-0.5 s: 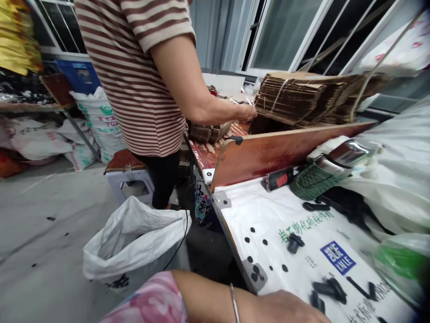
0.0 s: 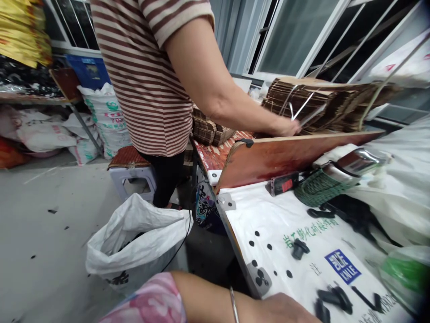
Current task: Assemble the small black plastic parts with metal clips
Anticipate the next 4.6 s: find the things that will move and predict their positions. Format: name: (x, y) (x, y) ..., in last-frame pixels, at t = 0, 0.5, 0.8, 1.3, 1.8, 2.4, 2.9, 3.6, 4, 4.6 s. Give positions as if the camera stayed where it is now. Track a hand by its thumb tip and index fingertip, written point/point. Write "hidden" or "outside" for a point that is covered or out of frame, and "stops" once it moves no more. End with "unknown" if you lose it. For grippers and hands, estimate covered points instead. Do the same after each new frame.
black plastic flanged stem: (322, 311) (322, 311) (322, 311) (322, 311) (322, 311) (319, 313) outside outside outside outside

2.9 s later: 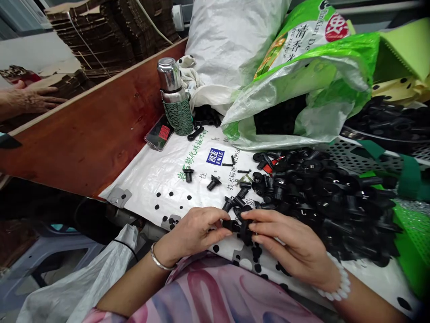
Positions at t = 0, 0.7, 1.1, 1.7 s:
black plastic flanged stem: (230, 225) (237, 231) (237, 223) (239, 227)
left hand: (231, 233)/(231, 222) (235, 223)/(236, 225) stops
right hand: (259, 235)/(248, 230) (259, 235)/(249, 232) (256, 235)/(246, 213) (251, 235)/(242, 217)

